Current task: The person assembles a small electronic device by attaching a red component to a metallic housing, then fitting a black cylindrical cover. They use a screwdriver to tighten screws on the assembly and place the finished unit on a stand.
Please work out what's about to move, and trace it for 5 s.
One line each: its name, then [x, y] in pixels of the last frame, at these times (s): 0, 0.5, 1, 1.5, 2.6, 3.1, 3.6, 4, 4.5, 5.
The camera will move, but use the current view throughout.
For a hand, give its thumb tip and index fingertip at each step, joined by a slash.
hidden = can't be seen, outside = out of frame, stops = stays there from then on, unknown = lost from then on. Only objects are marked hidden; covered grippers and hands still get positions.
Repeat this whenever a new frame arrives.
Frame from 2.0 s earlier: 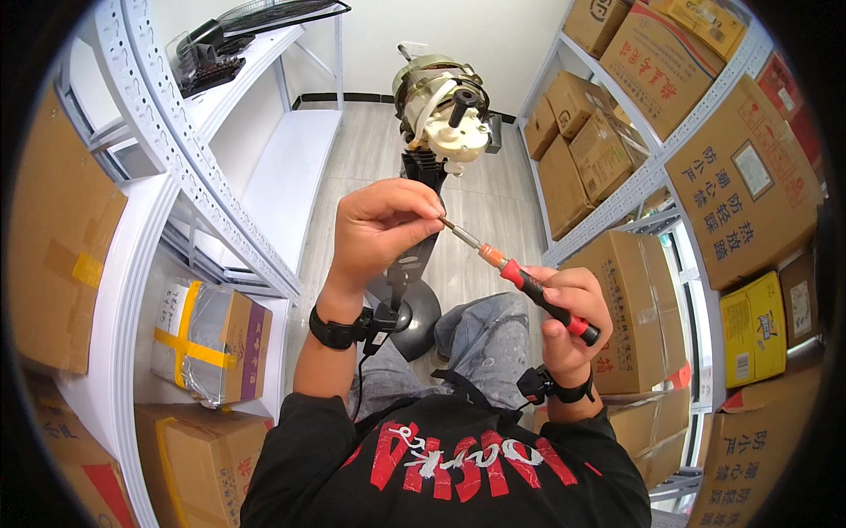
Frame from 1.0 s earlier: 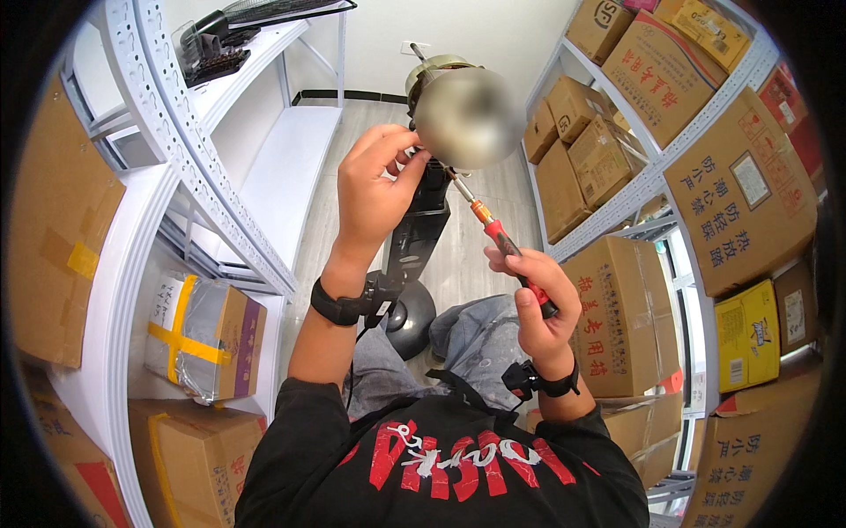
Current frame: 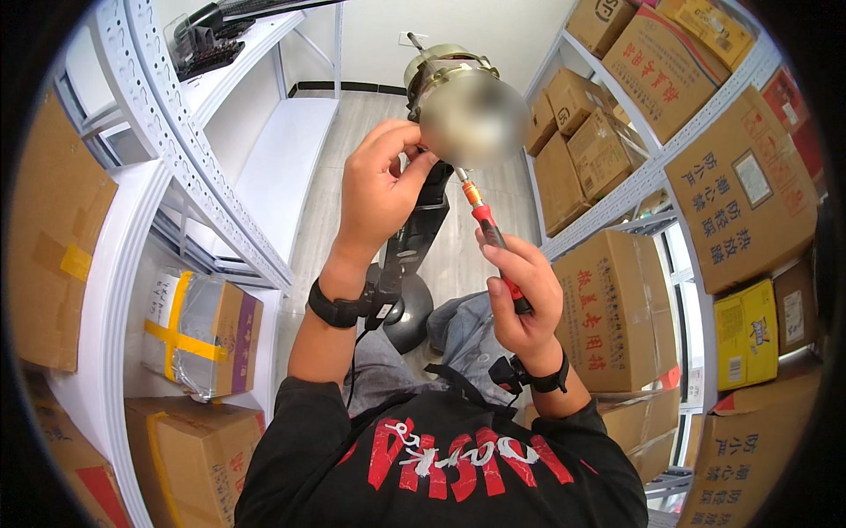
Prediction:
red and black screwdriver: [486, 224] [493, 223] [496, 217] [479, 214] [513, 209] stops
left hand: [431, 154]/[427, 142] [439, 151]/[434, 143] [441, 149]/[434, 140] [431, 132]/[408, 79] [456, 129]/[419, 68] [455, 131]/[418, 69] [455, 146]/[418, 68] stops
right hand: [486, 278]/[487, 248] [492, 276]/[490, 247] [496, 276]/[492, 246] [479, 274]/[484, 235] [519, 251]/[533, 246] [521, 239]/[538, 235] [527, 229]/[539, 228] [530, 232]/[541, 232] stops

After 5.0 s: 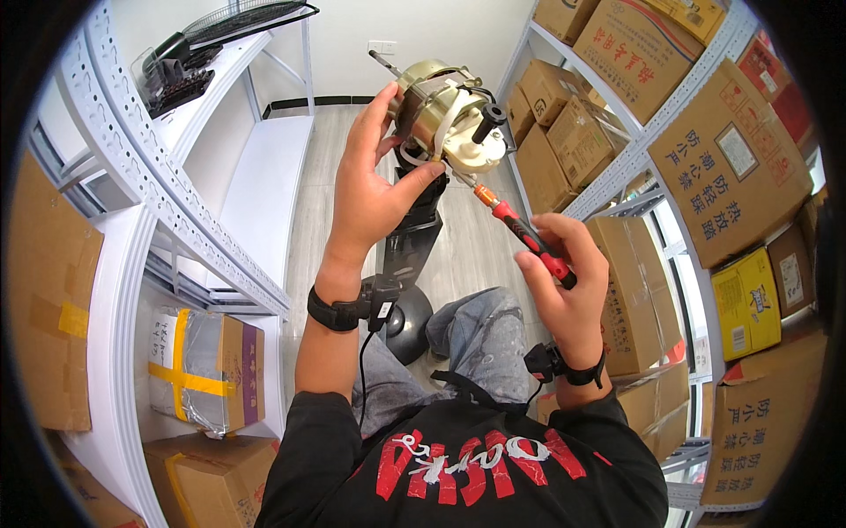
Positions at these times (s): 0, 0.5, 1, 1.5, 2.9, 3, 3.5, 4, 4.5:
right hand: [523, 247]/[538, 238] [520, 247]/[540, 235] [519, 241]/[537, 221] [520, 237]/[536, 215] [515, 245]/[527, 220] [511, 244]/[523, 218] [513, 239]/[522, 215] [510, 241]/[512, 214] [496, 244]/[502, 220]

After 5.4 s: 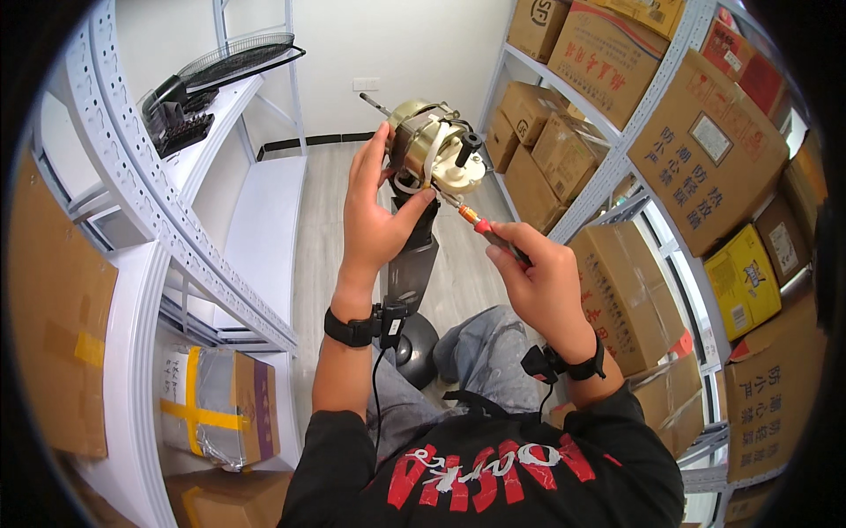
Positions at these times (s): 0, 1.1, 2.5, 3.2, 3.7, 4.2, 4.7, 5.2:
red and black screwdriver: [485, 228] [526, 209] [377, 104] [314, 74] [218, 110] [206, 119] stops
black cylindrical motor cover: [168, 91] [168, 91] [168, 91] [168, 91] [168, 91] [168, 91] [161, 103] [150, 117]
left hand: [430, 189]/[386, 125] [288, 275]/[278, 270] [410, 427]/[417, 426] [486, 373]/[497, 368] [498, 282]/[500, 278] [430, 209]/[429, 211] [453, 169]/[450, 172] [464, 157]/[461, 159]
right hand: [492, 250]/[496, 233] [533, 227]/[528, 214] [392, 105]/[388, 110] [325, 73]/[315, 76] [229, 106]/[222, 107] [223, 116]/[218, 114] [156, 91]/[159, 99] [151, 107]/[152, 111]

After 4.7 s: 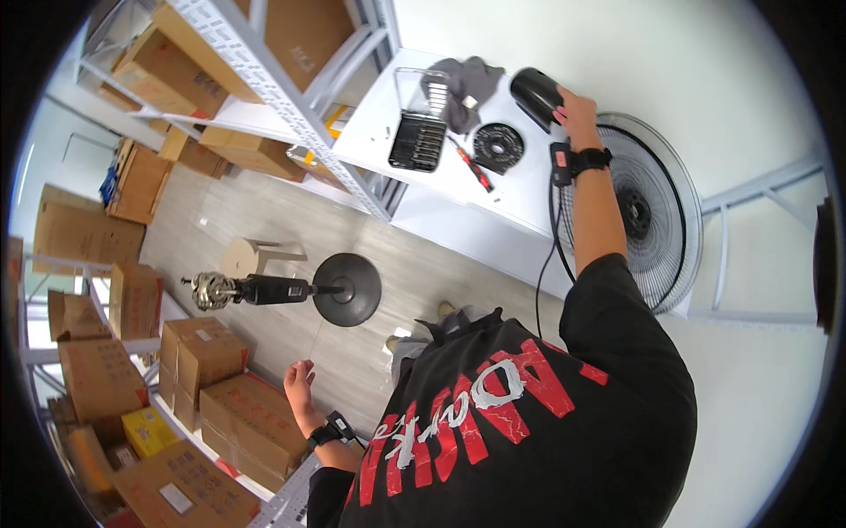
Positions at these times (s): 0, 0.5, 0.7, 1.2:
black cylindrical motor cover: [538, 98] [545, 87] [546, 48] [232, 284]
left hand: [299, 362]/[305, 363] [287, 368]/[295, 369] [285, 370]/[289, 369] [277, 343]/[191, 341]
right hand: [558, 85]/[559, 93] [565, 86]/[562, 89] [565, 61]/[565, 62] [270, 251]/[267, 245]

